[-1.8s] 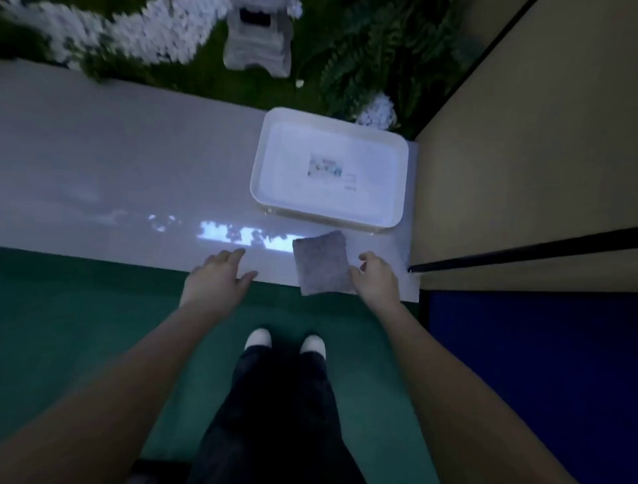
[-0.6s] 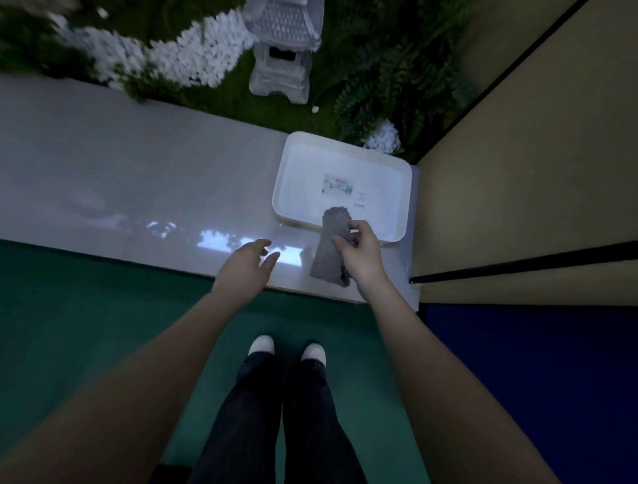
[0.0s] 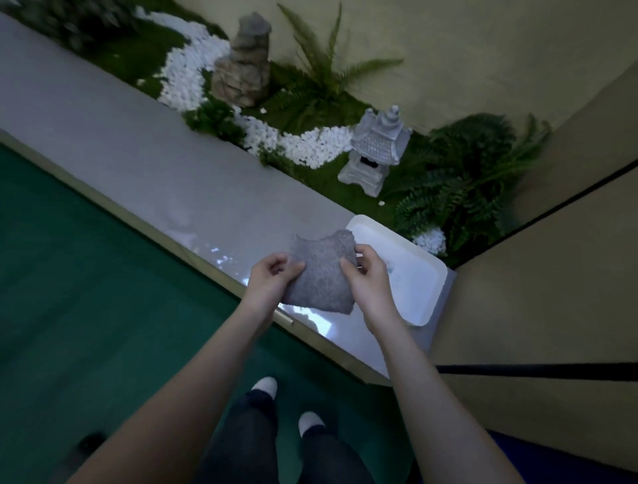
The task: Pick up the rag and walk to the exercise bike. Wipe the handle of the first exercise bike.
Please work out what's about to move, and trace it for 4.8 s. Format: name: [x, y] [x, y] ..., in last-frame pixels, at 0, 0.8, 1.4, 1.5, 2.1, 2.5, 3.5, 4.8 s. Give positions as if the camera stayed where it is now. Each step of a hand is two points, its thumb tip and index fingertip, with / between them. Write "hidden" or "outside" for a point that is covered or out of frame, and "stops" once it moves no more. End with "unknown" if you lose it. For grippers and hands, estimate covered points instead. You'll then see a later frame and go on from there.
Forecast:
gray rag: [322, 272] [232, 398] outside outside hidden hidden hidden hidden
left hand: [303, 264]/[299, 266] [227, 438]/[209, 428] outside outside unknown
right hand: [343, 256]/[343, 248] [224, 374]/[223, 380] outside outside unknown

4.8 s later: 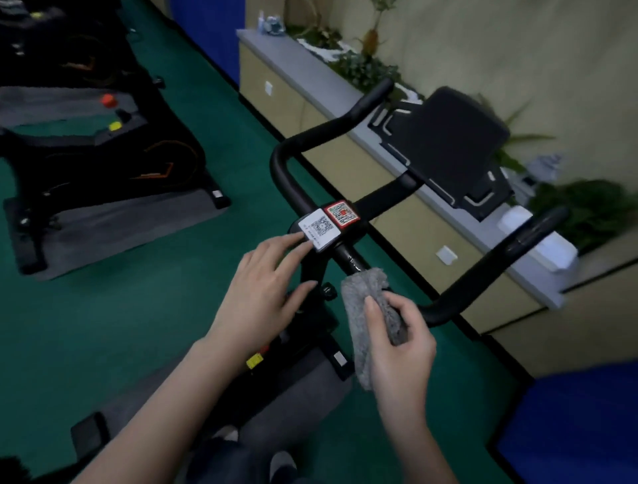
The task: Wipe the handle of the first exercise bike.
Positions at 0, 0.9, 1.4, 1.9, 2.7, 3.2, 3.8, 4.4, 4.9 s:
gray rag: [366, 321] [366, 251] [355, 261] [343, 263] [375, 288] [328, 329] [326, 300] [341, 314] [373, 335]
left hand: [313, 281]/[308, 244] [326, 249]/[336, 217] [324, 247]/[337, 219] [316, 232]/[333, 220] [346, 273]/[357, 250] [347, 261]/[360, 251] [345, 244]/[356, 243] [343, 261]/[356, 246] [366, 286]/[367, 260]
right hand: [368, 302]/[371, 297] [362, 240]/[369, 239] [357, 250]/[366, 249] [344, 265]/[350, 259] [378, 284]/[386, 276] [345, 317]/[350, 317] [346, 286]/[348, 284] [363, 301]/[361, 306] [391, 320]/[391, 322]

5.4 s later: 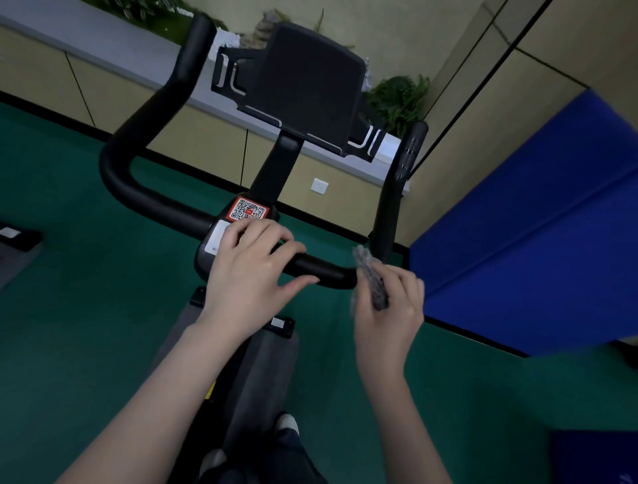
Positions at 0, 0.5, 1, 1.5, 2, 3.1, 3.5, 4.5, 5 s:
gray rag: [368, 279] [366, 253] [361, 261] [348, 253] [375, 277] [361, 293] [361, 292] [388, 220] [362, 241]
left hand: [315, 271]/[296, 249] [315, 270]/[296, 248] [314, 269]/[294, 248] [314, 270]/[293, 248] [314, 269]/[293, 248] [325, 272]/[300, 246] [375, 276]/[351, 262] [384, 269]/[359, 265] [381, 268]/[356, 265]
right hand: [359, 274]/[368, 262] [357, 253]/[354, 244] [332, 251]/[340, 256] [337, 250]/[336, 253] [377, 275]/[387, 260] [378, 275]/[365, 265] [364, 271]/[351, 262] [384, 221]/[379, 210] [354, 242]/[351, 241]

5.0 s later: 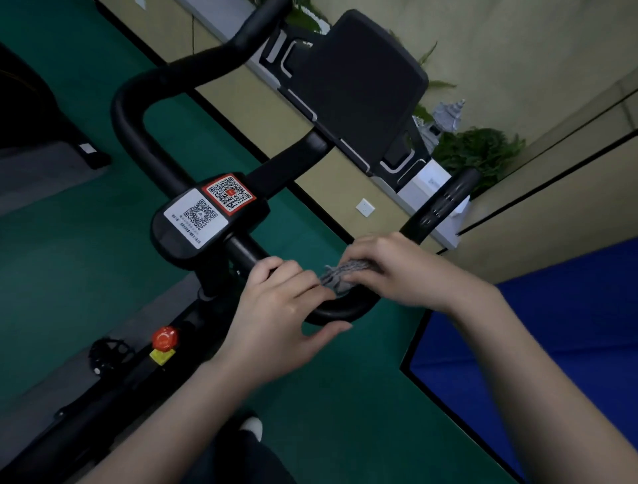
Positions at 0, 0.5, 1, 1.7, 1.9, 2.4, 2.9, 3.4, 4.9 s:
gray rag: [349, 274] [369, 247] [386, 247] [410, 253] [398, 275] [378, 303] [360, 334] [378, 316] [419, 231]
left hand: [352, 315]/[329, 299] [352, 314]/[331, 301] [377, 303]/[349, 288] [376, 300]/[355, 287] [379, 300]/[355, 287] [379, 302]/[353, 287] [371, 308]/[355, 287] [373, 305]/[353, 288] [402, 274]/[382, 255]
right hand: [338, 272]/[338, 270] [355, 247]/[363, 250] [387, 248]/[383, 236] [408, 253]/[415, 237] [396, 270]/[405, 258] [385, 283]/[385, 270] [359, 304]/[354, 286] [389, 289]/[388, 288] [410, 229]/[414, 218]

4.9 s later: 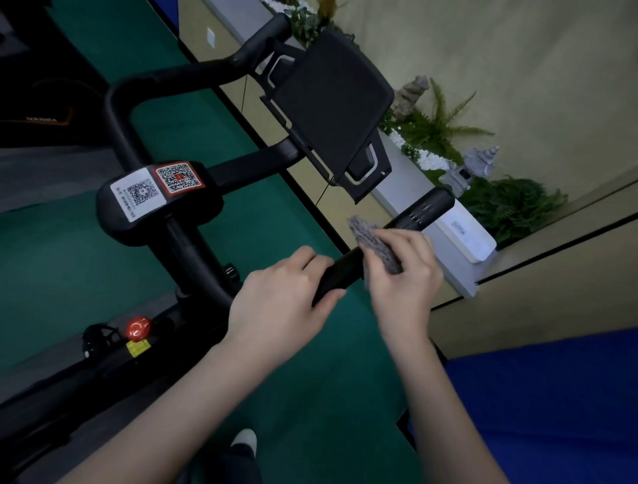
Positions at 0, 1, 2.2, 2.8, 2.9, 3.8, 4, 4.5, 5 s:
gray rag: [374, 247] [366, 235] [426, 241] [389, 268] [382, 268] [411, 241] [441, 207] [408, 198] [387, 216]
left hand: [344, 288]/[330, 266] [346, 282]/[332, 260] [380, 264]/[374, 232] [379, 265]/[378, 234] [379, 264]/[377, 233] [379, 265]/[378, 237] [381, 264]/[375, 237] [383, 265]/[367, 243] [383, 263]/[364, 244]
right hand: [365, 243]/[370, 233] [365, 240]/[365, 225] [425, 233]/[443, 225] [394, 252]/[404, 236] [387, 255]/[395, 236] [421, 225]/[424, 208] [449, 205]/[461, 181] [420, 182]/[400, 196] [395, 200]/[381, 216]

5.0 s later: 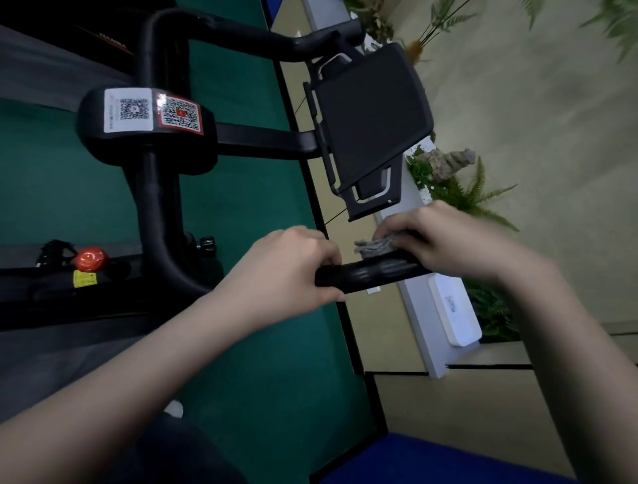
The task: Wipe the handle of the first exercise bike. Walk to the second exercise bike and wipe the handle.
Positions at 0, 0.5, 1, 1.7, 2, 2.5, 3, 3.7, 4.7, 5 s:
gray rag: [377, 247] [372, 248] [448, 256] [394, 427] outside outside [513, 425] [508, 295] [442, 154] [416, 112]
left hand: [351, 292]/[341, 265] [349, 298]/[337, 268] [348, 297]/[339, 268] [364, 360]/[374, 329] [363, 434]/[375, 396] [430, 477]/[410, 420] [469, 384]/[450, 352] [458, 287]/[440, 266] [415, 156]/[388, 141] [399, 125]/[369, 117]
right hand: [391, 234]/[370, 245] [386, 236]/[361, 245] [468, 254]/[459, 233] [419, 418]/[418, 409] outside outside [523, 413]/[517, 412] [510, 285]/[511, 285] [443, 143]/[440, 144] [415, 102]/[414, 103]

